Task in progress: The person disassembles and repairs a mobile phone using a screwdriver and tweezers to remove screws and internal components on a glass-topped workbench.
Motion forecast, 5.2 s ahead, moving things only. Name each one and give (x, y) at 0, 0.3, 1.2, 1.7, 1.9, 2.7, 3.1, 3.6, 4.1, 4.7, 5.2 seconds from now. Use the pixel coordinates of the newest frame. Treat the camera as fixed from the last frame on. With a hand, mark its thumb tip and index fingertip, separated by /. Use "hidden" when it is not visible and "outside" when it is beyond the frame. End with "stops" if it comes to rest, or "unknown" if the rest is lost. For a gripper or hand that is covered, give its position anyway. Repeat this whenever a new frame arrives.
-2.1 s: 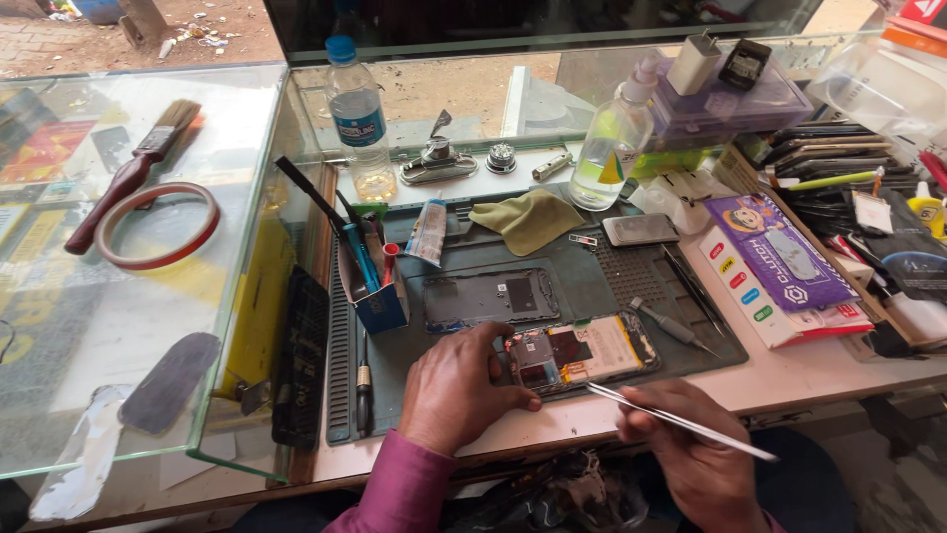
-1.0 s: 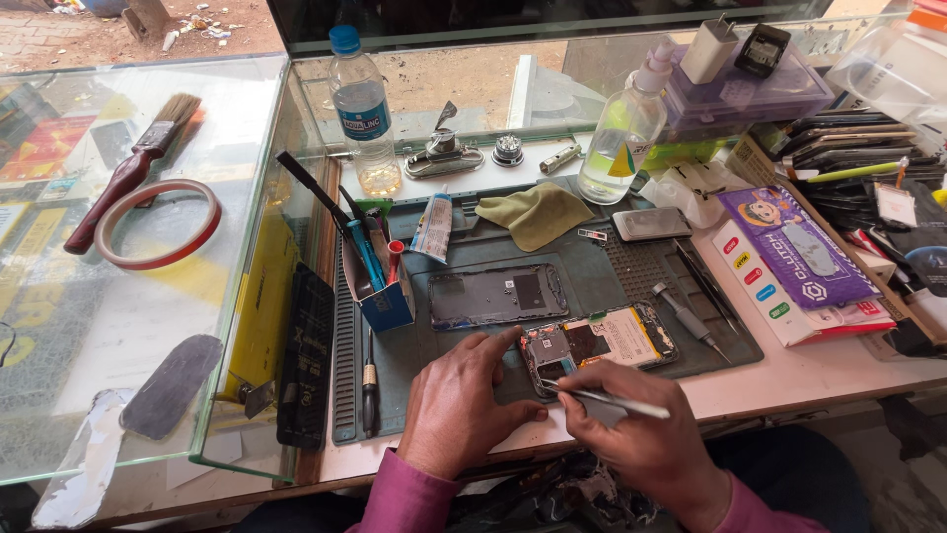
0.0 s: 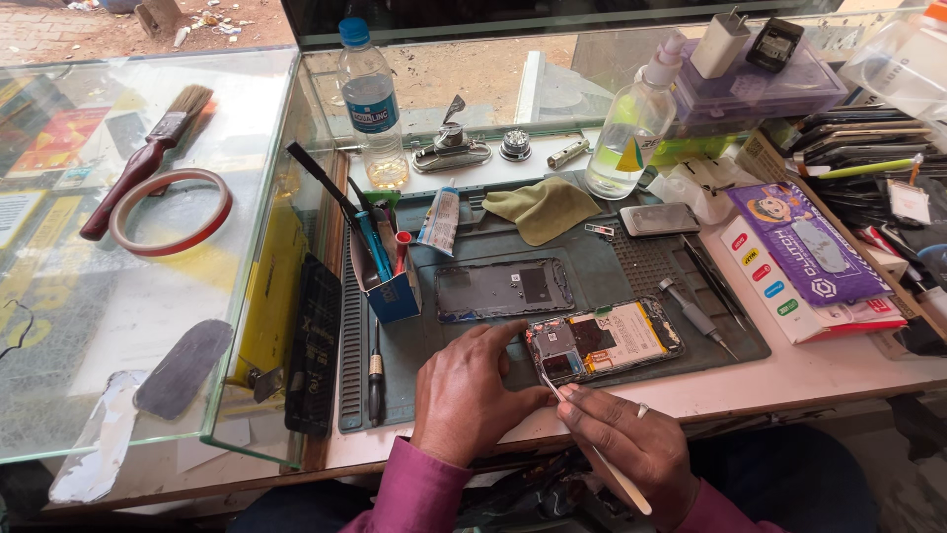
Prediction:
silver metal tweezers: (596, 444) (606, 439) (605, 424) (629, 402) (636, 331) (675, 333) (746, 268) (704, 294) (715, 307) stops
grey precision screwdriver: (697, 315) (697, 315) (697, 315) (697, 315) (697, 315) (697, 315) (697, 315) (697, 315) (655, 349) (600, 392) (574, 400)
opened phone with exposed battery: (604, 342) (602, 343) (602, 344) (602, 343) (583, 349) (592, 345) (595, 346) (596, 344) (596, 344) (595, 342) (595, 336)
right hand: (571, 424)/(563, 403) (572, 420)/(575, 397) (565, 403)/(572, 387) (587, 391)/(588, 375) (588, 325)/(585, 314) (627, 325)/(625, 308) (720, 288)/(755, 328) (705, 310)/(728, 304) (681, 312)/(693, 309) (587, 396)/(579, 376) (581, 380)/(589, 376)

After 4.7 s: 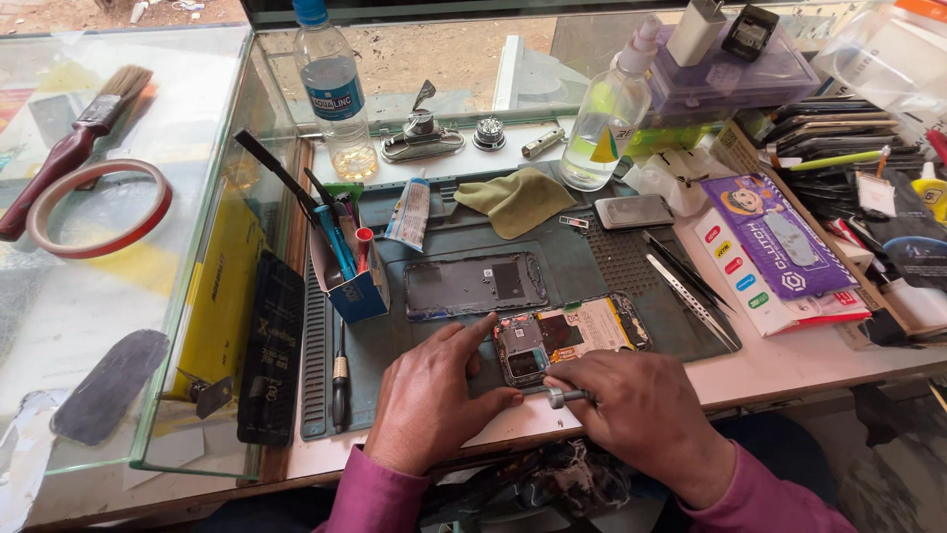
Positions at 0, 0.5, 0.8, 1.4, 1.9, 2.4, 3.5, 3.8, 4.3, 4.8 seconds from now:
grey precision screwdriver: (574, 395) (546, 404) (544, 396) (551, 392) (559, 387) (565, 389) (603, 403) (600, 400) (575, 397) (536, 416)
left hand: (517, 402)/(493, 308) (519, 402)/(495, 311) (517, 401)/(496, 314) (522, 402)/(495, 315) (535, 390)/(527, 360) (539, 385)/(536, 375) (523, 383)/(521, 372) (533, 394)/(529, 375) (526, 392)/(484, 317) (511, 390)/(487, 324)
right hand: (562, 394)/(554, 374) (556, 377)/(564, 374) (550, 402)/(546, 361) (538, 407)/(558, 371) (533, 404)/(556, 371) (536, 404)/(555, 374) (570, 400)/(589, 385) (569, 382)/(573, 374) (563, 395)/(555, 372) (532, 396)/(546, 386)

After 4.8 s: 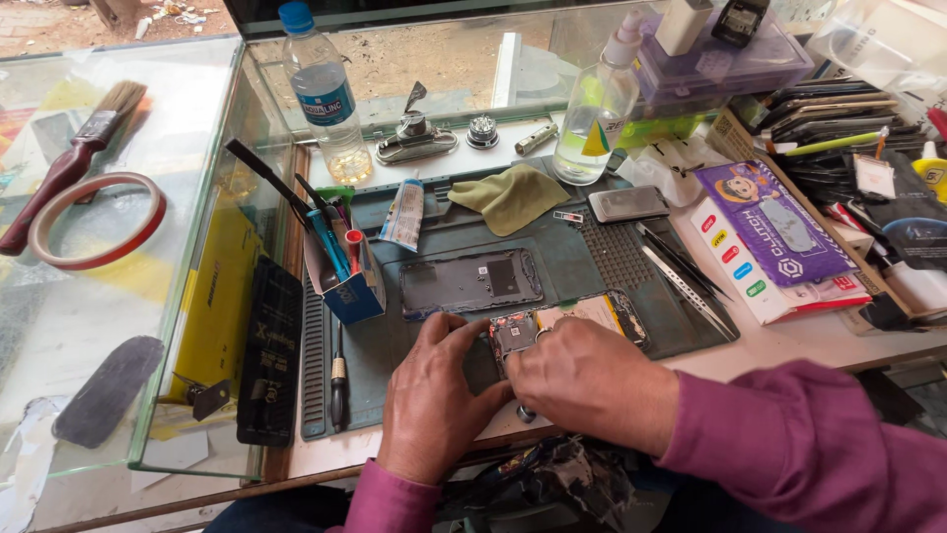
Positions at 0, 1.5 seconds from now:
grey precision screwdriver: (528, 409) (590, 359)
opened phone with exposed battery: (565, 321) (548, 344)
right hand: (529, 390)/(543, 380) (586, 381)/(574, 357)

